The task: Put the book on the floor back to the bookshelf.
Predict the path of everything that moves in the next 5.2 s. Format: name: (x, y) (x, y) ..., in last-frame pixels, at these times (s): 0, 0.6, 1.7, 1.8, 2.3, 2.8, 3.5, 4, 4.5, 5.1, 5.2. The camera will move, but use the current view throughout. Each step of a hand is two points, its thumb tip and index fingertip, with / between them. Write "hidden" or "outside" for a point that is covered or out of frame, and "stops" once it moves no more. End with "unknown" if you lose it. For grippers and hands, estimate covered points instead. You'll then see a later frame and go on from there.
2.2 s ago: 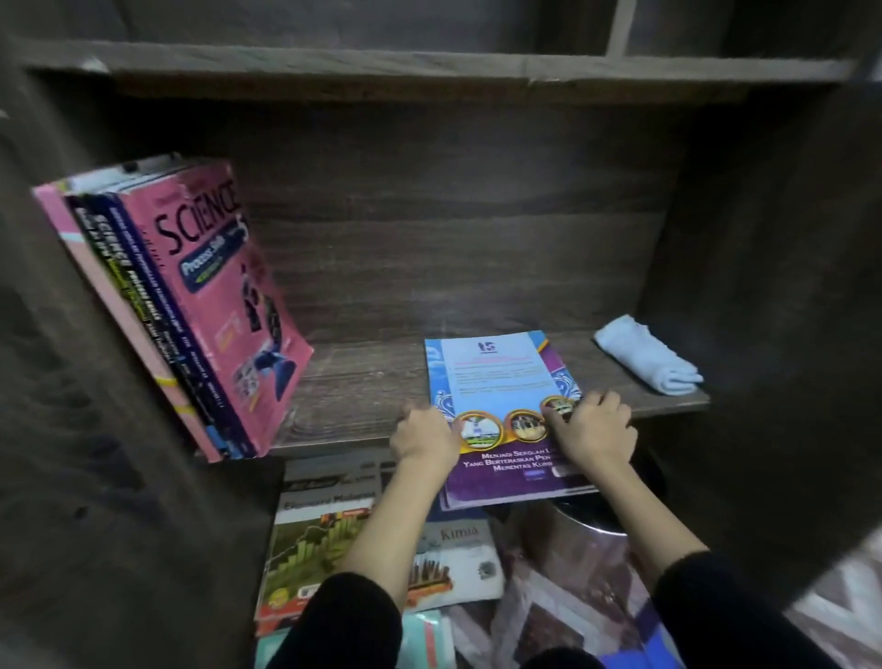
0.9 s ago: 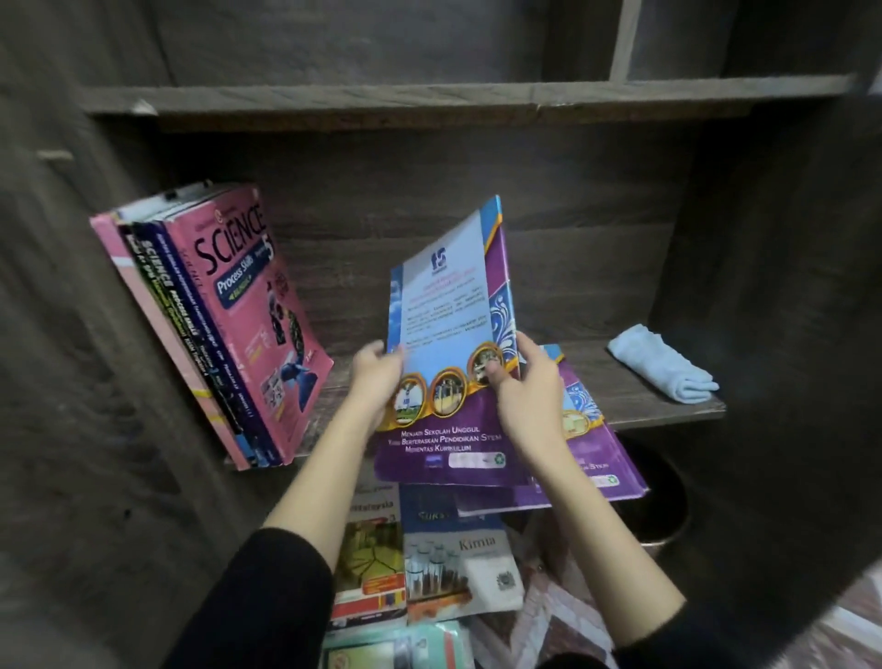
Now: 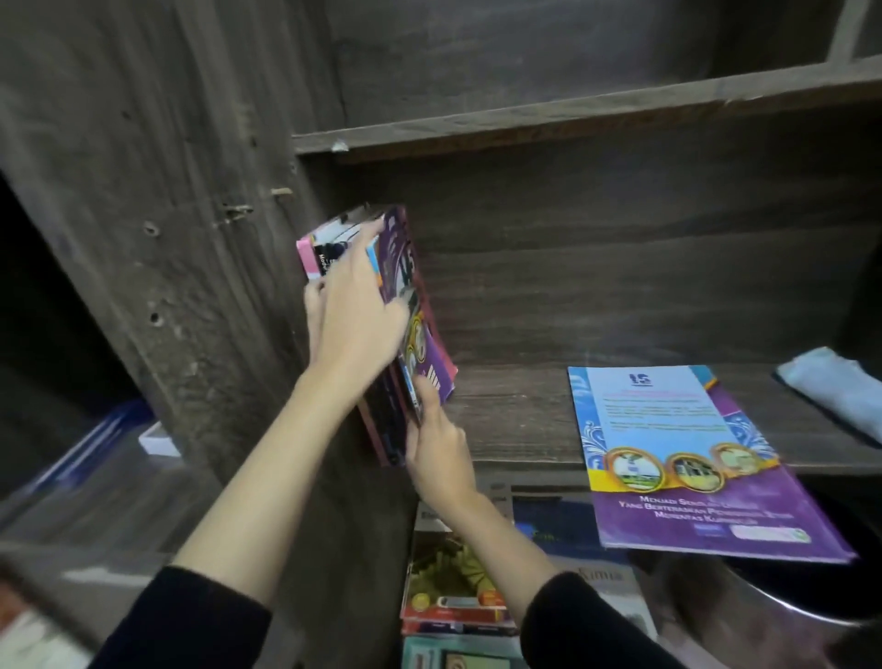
purple and blue notebook: (411, 317) (405, 338) (410, 333) (411, 332) (411, 335) (432, 316) stops
purple and blue notebook: (682, 452) (682, 452) (682, 452) (682, 452) (682, 452) (682, 452) (670, 456) (664, 456) (657, 423) (576, 320) (566, 300)
left hand: (393, 290)/(378, 213) (397, 315)/(363, 214) (391, 314)/(361, 229) (391, 316)/(361, 229) (391, 314)/(361, 229) (446, 317)/(429, 245) (624, 470)/(579, 462) (594, 455)/(566, 459) (573, 444)/(561, 449) (676, 206)/(552, 175) (585, 234)/(521, 167)
right hand: (414, 415)/(412, 368) (411, 475)/(418, 379) (409, 460)/(433, 399) (406, 459)/(432, 400) (411, 459)/(434, 411) (519, 416)/(511, 406) (714, 445)/(777, 452) (708, 456)/(773, 444) (706, 415)/(708, 388) (592, 351)/(615, 299) (567, 355)/(583, 301)

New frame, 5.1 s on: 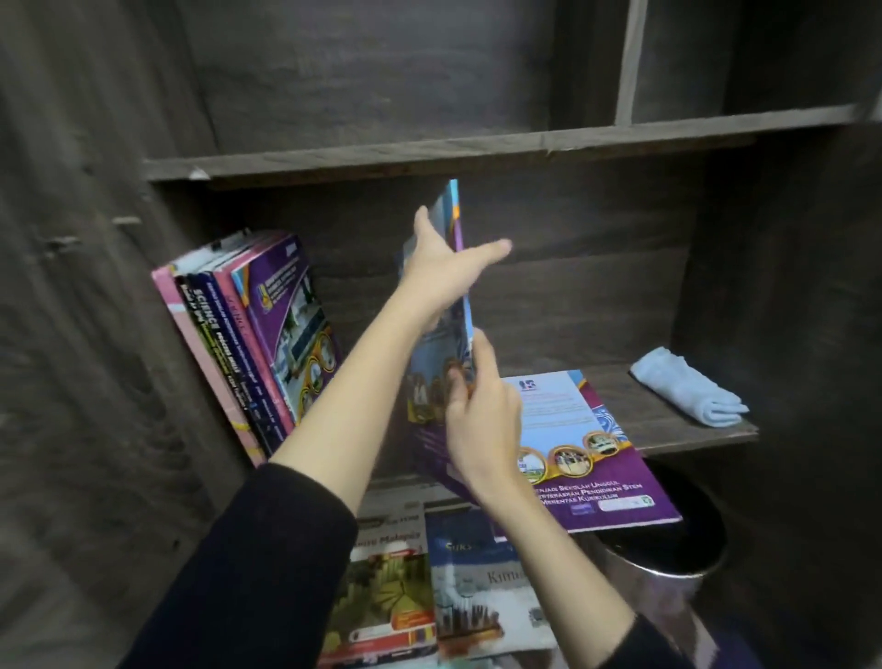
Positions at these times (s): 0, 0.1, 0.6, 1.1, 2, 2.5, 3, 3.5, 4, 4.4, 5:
purple and blue notebook: (441, 338) (430, 320) (305, 339) (297, 352) (298, 362) (297, 362) (292, 344) stops
purple and blue notebook: (576, 448) (576, 448) (576, 448) (576, 448) (576, 448) (576, 448) (576, 448) (549, 451) (549, 449) (545, 413) (414, 327)
left hand: (513, 236)/(418, 206) (447, 260)/(388, 199) (305, 322)/(287, 237) (288, 344)/(252, 267) (283, 360)/(233, 253) (284, 355)/(229, 246) (376, 348)/(368, 310) (491, 450)/(467, 456) (486, 443)/(469, 449) (470, 431)/(464, 447) (393, 235)/(351, 234)
right hand: (459, 365)/(477, 317) (437, 371)/(449, 320) (342, 420)/(334, 367) (297, 455)/(312, 391) (311, 489)/(332, 423) (306, 495)/(334, 422) (472, 417)/(461, 407) (599, 431)/(633, 433) (586, 438)/(592, 444) (593, 413)/(588, 392) (445, 365)/(452, 330)

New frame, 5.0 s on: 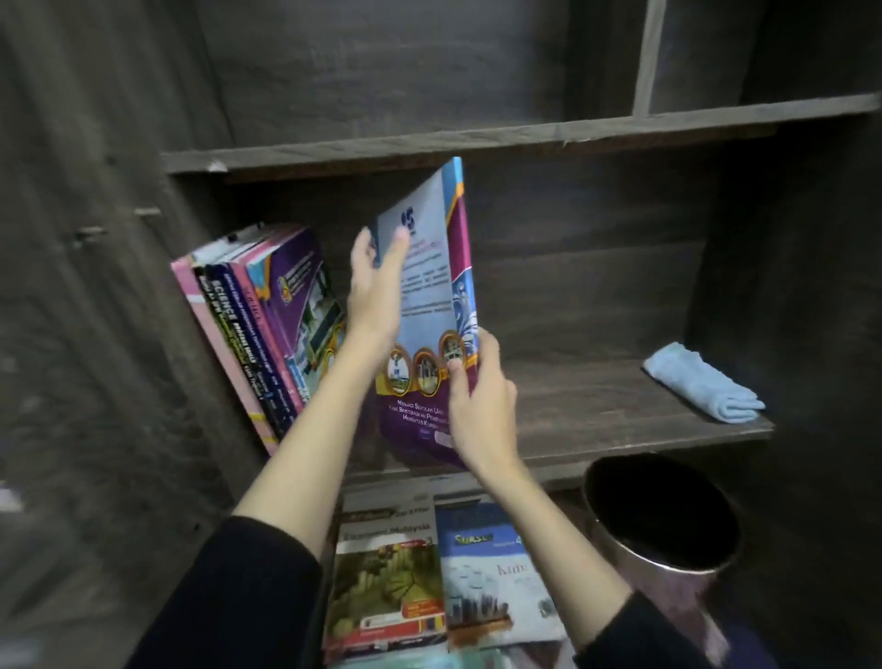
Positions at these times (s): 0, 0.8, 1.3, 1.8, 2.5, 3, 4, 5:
purple and blue notebook: (427, 320) (322, 352) stops
left hand: (408, 228)/(365, 227) (299, 312)/(248, 237) (292, 322)/(254, 241) (305, 330)/(256, 248) (287, 327)/(257, 247) (405, 411)/(409, 408) (493, 592)/(462, 552) (489, 580)/(474, 557)
right hand: (458, 357)/(465, 323) (321, 426)/(324, 374) (316, 483)/(333, 399) (310, 471)/(340, 396) (331, 476)/(348, 419) (450, 442)/(460, 469) (524, 583)/(539, 597) (530, 565)/(529, 551)

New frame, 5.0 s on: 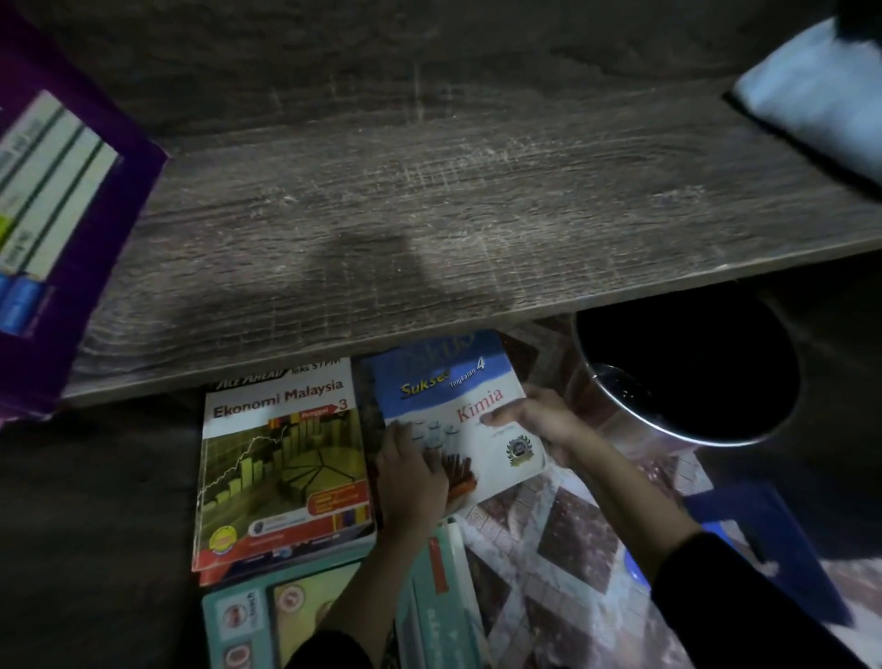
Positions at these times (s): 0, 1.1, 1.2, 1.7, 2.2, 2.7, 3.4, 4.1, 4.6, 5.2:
blue and white Kimia textbook: (455, 421) (548, 589) outside hidden hidden hidden hidden hidden hidden hidden
blue and white Biologi textbook: hidden (477, 594) (497, 633) outside hidden hidden (582, 104) (666, 216) (626, 220) (588, 232)
left hand: (432, 447)/(410, 418) (406, 450)/(408, 465) (420, 471)/(437, 519) (603, 529)/outside (559, 304)/(563, 392) (424, 292)/(464, 347) outside (518, 235)/(500, 266) (505, 243)/(468, 260) (471, 244)/(465, 265)
right hand: (489, 429)/(486, 407) (595, 503)/(578, 508) (652, 551)/(609, 549) unknown

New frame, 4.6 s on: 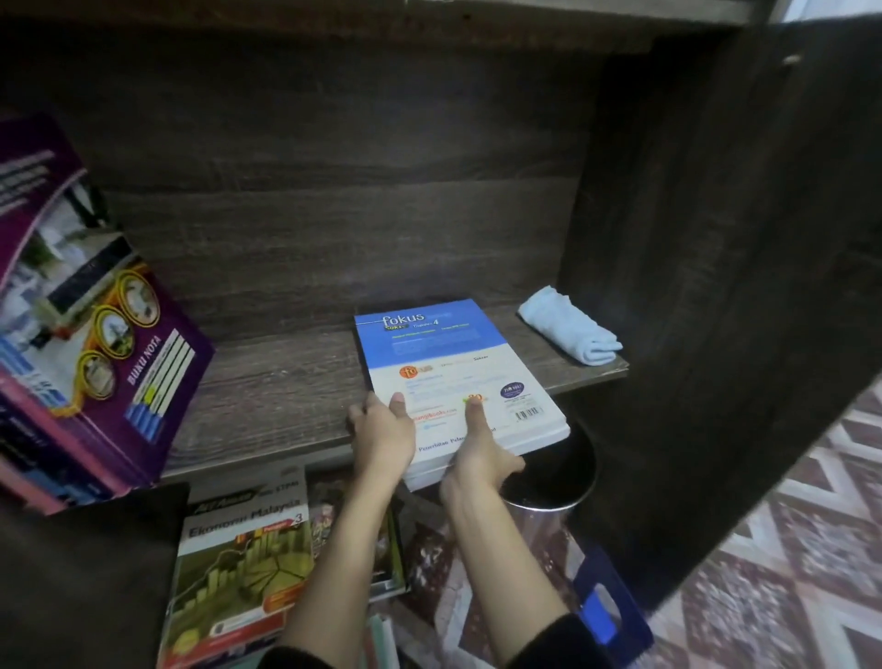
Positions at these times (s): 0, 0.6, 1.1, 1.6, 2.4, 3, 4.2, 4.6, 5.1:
blue and white Kimia textbook: (430, 479) (405, 460) stops
blue and white Biologi textbook: (448, 379) (431, 385) (427, 388) (381, 304) (7, 312) (64, 313) (111, 323) (119, 325) (59, 330)
left hand: (393, 391)/(379, 400) (379, 392)/(379, 403) (353, 395)/(363, 397) (309, 353)/(315, 345) outside (49, 293)/outside (38, 310)/outside (40, 301)/outside outside
right hand: (465, 395)/(491, 431) (460, 402)/(534, 356) (461, 395)/(458, 384) (404, 344)/(403, 290) (75, 431)/(39, 316) (36, 470)/(101, 346) (151, 472)/(181, 385) (154, 471)/(187, 387) (198, 440)/(193, 409)

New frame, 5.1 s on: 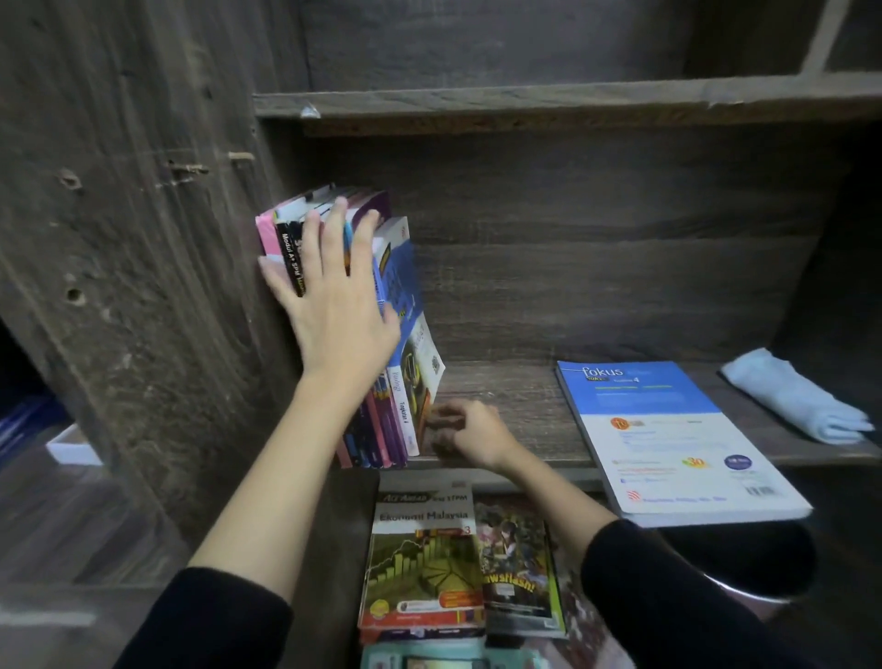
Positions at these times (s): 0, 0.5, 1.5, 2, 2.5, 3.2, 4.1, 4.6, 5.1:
blue and white Kimia textbook: (664, 439) (664, 439) (670, 456) (655, 392) (511, 314) (419, 327) (412, 344) (417, 339) (419, 341)
blue and white Biologi textbook: (409, 338) (422, 322) stops
left hand: (383, 304)/(365, 218) (563, 372)/(546, 375) (592, 459)/(591, 476) (568, 422)/(563, 458) (528, 200)/(452, 186) (419, 304)/(384, 226) (415, 368)/(387, 250) (408, 358)/(377, 248) (415, 343)/(386, 248)
right hand: (440, 436)/(433, 411) (650, 383)/(642, 385) (694, 483)/(680, 476) (673, 417)/(679, 392) (493, 384)/(514, 327) (413, 423)/(421, 358) (417, 471)/(424, 374) (419, 453)/(434, 380) (421, 454)/(433, 408)

